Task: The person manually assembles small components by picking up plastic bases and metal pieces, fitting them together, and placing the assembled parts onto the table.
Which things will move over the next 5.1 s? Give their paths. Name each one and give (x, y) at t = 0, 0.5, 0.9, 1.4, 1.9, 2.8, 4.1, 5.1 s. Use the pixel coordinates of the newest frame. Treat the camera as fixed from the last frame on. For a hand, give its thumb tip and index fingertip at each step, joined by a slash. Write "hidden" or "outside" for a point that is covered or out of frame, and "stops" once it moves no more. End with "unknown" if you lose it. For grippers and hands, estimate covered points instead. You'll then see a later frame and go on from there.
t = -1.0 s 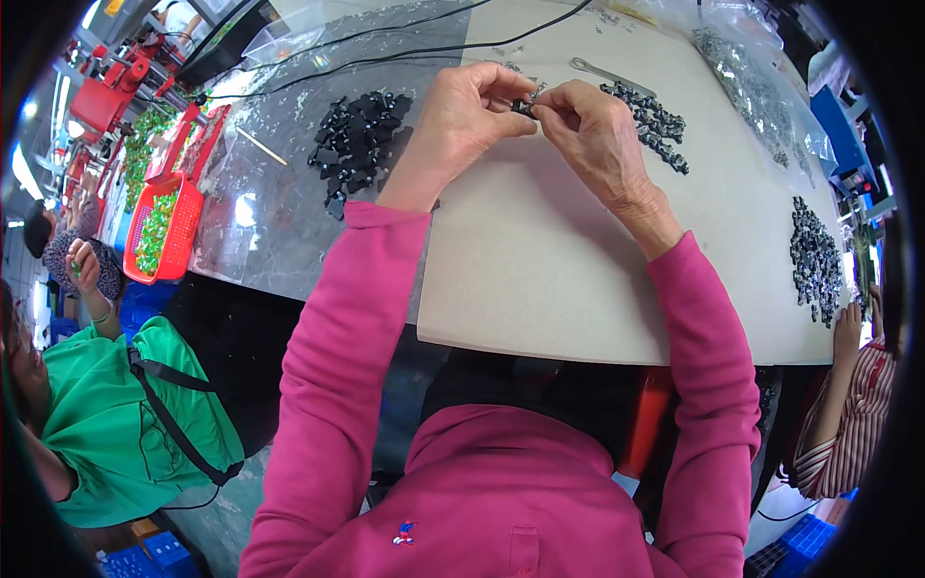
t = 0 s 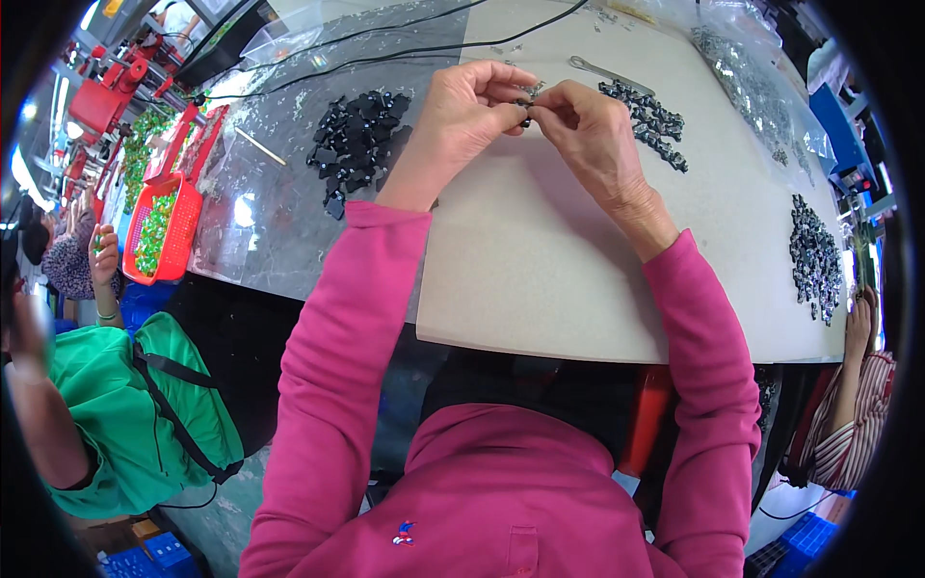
black plastic base: (526, 111) (529, 112) (540, 139) (610, 169) stops
black plastic base: hidden hidden hidden hidden (437, 175) hidden (525, 113) (526, 127)
small silver metal piece: hidden hidden hidden hidden hidden (547, 131) (535, 104) hidden
left hand: (533, 117)/(533, 82) (526, 109)/(528, 78) (536, 135)/(541, 110) (560, 99)/(558, 85) (403, 151)/(408, 138) (451, 156)/(459, 138) (522, 117)/(523, 102) (526, 125)/(533, 112)
right hand: (539, 109)/(545, 105) (555, 108)/(559, 121) (586, 141)/(586, 136) (637, 116)/(631, 115) (551, 93)/(544, 89) (564, 123)/(562, 121) (550, 112)/(554, 107) (542, 122)/(548, 115)

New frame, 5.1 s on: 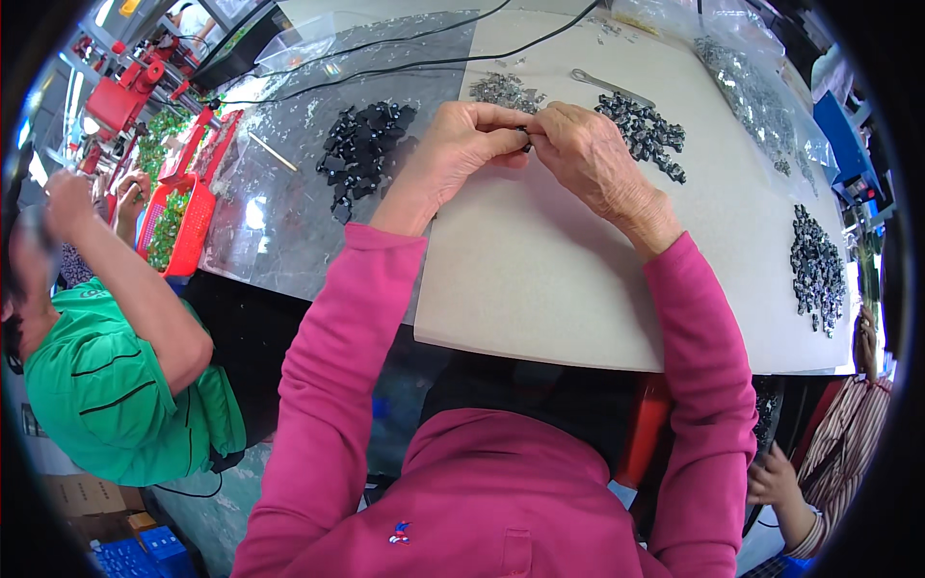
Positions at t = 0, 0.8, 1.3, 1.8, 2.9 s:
black plastic base: (525, 140) (527, 129) (571, 144) stops
black plastic base: hidden hidden hidden (426, 175) (456, 179)
left hand: (524, 138)/(533, 125) (517, 128)/(523, 115) (428, 118)/(435, 108) (410, 133)/(408, 122) (459, 155)/(449, 147)
right hand: (540, 135)/(547, 128) (548, 129)/(551, 140) (565, 104)/(564, 106) (549, 108)/(552, 105) (540, 99)/(551, 117)

